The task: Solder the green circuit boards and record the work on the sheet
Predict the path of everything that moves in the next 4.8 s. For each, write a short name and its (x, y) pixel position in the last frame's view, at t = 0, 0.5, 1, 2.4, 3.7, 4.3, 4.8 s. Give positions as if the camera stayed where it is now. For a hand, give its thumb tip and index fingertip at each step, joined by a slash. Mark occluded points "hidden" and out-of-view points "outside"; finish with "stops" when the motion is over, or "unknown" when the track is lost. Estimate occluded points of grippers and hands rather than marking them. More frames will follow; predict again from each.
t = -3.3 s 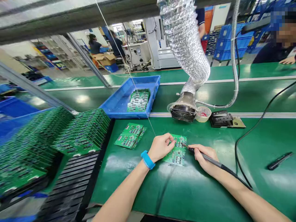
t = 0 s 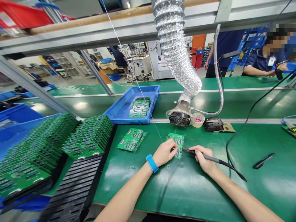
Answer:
soldering iron: (206, 157) (205, 158) (206, 159) (200, 162) (201, 163) (200, 163) (200, 160)
solder wire: (141, 91) (142, 92) (133, 95) (144, 101) (143, 103) (135, 103) (137, 102)
left hand: (177, 148)/(177, 151) (177, 146)/(176, 149) (171, 147)/(166, 152) (173, 152)/(173, 155) (172, 155)/(172, 157) (168, 146)/(166, 150) (169, 148)/(166, 152)
right hand: (196, 149)/(189, 151) (195, 150)/(189, 154) (197, 151)/(190, 153) (190, 153)/(183, 156) (191, 155)/(184, 159) (190, 155)/(184, 159) (191, 152)/(185, 155)

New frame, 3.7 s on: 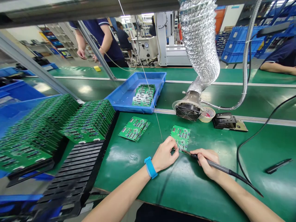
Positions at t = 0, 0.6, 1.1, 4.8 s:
soldering iron: (210, 163) (209, 162) (209, 159) (216, 149)
solder wire: (149, 88) (139, 88) (142, 87) (139, 75)
green circuit board: (133, 128) (133, 128) (133, 128) (140, 123)
left hand: (176, 149)/(177, 152) (173, 140)/(171, 143) (175, 142)/(171, 146) (152, 140)/(151, 124)
right hand: (199, 153)/(190, 155) (198, 152)/(190, 155) (198, 149)/(191, 151) (210, 139)/(207, 131)

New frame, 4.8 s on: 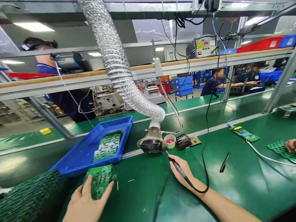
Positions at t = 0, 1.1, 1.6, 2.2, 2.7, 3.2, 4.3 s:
soldering iron: (179, 169) (169, 184) (171, 181) (180, 170) (183, 170) (183, 174) (180, 173)
solder wire: (95, 131) (105, 128) (98, 125) (99, 131) (102, 132) (98, 126) (101, 127)
green circuit board: (99, 181) (148, 190) (143, 191) (145, 191) (146, 190) (148, 189) (149, 188)
left hand: (117, 194)/(115, 174) (157, 180)/(156, 186) (140, 172)/(142, 176) (142, 173)/(144, 177) (145, 170)/(145, 175) (147, 173)/(147, 178) (152, 176)/(153, 180)
right hand: (171, 162)/(167, 156) (160, 178)/(156, 176) (163, 175)/(162, 178) (170, 166)/(168, 166) (173, 166)/(170, 167) (172, 170)/(168, 174) (170, 171)/(167, 176)

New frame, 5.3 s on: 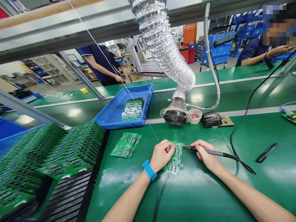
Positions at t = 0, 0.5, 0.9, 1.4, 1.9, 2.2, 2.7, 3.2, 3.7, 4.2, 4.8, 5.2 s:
soldering iron: (208, 152) (203, 159) (202, 159) (203, 161) (201, 162) (202, 161) (201, 163) (203, 164) (205, 159) (205, 149) (203, 149) (202, 151)
solder wire: (128, 91) (131, 95) (133, 98) (135, 100) (135, 101) (133, 101) (135, 102) (119, 101) (120, 90) (125, 93) stops
green circuit board: (173, 157) (172, 157) (172, 157) (172, 157) (172, 157) (171, 157) (171, 156) (169, 156) (172, 157) (172, 146) stops
left hand: (173, 146)/(174, 150) (171, 148)/(171, 153) (171, 148)/(172, 153) (171, 149)/(172, 153) (174, 150)/(173, 155) (169, 149)/(172, 152) (170, 152)/(171, 155) (160, 138)/(159, 142) (175, 176)/(171, 164) (174, 149)/(173, 145) (173, 145)/(174, 149) (174, 145)/(175, 149)
right hand: (196, 145)/(192, 148) (190, 151)/(186, 153) (189, 151)/(185, 154) (189, 152)/(185, 154) (188, 153)/(184, 156) (190, 152)/(185, 155) (189, 154)/(184, 158) (189, 154)/(184, 158) (193, 149)/(187, 150) (193, 143)/(190, 141) (190, 145)/(187, 148) (189, 147)/(186, 148)

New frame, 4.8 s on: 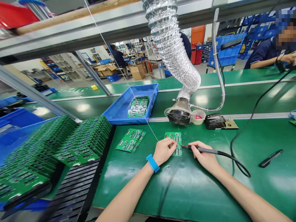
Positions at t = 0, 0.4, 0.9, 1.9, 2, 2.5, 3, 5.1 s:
soldering iron: (204, 150) (203, 151) (203, 151) (202, 157) (201, 158) (202, 158) (200, 161) (197, 165)
solder wire: (132, 91) (134, 92) (135, 93) (135, 99) (136, 99) (136, 99) (141, 99) (141, 115)
left hand: (175, 143)/(176, 147) (176, 143)/(177, 148) (178, 146)/(178, 150) (171, 148)/(170, 152) (172, 149)/(171, 152) (172, 147)/(173, 151) (175, 150)/(176, 154) (168, 142)/(167, 141)
right hand: (192, 145)/(189, 147) (191, 146)/(188, 148) (192, 146)/(188, 148) (188, 152)/(184, 152) (188, 152)/(184, 153) (188, 152)/(185, 153) (187, 154)/(183, 155) (186, 160)/(183, 158)

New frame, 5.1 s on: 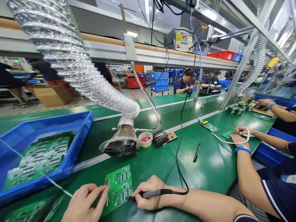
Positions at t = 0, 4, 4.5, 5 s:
soldering iron: (150, 194) hidden (158, 159) (158, 161)
solder wire: (39, 171) outside stops
green circuit board: (30, 213) (30, 213) (30, 218) (75, 210)

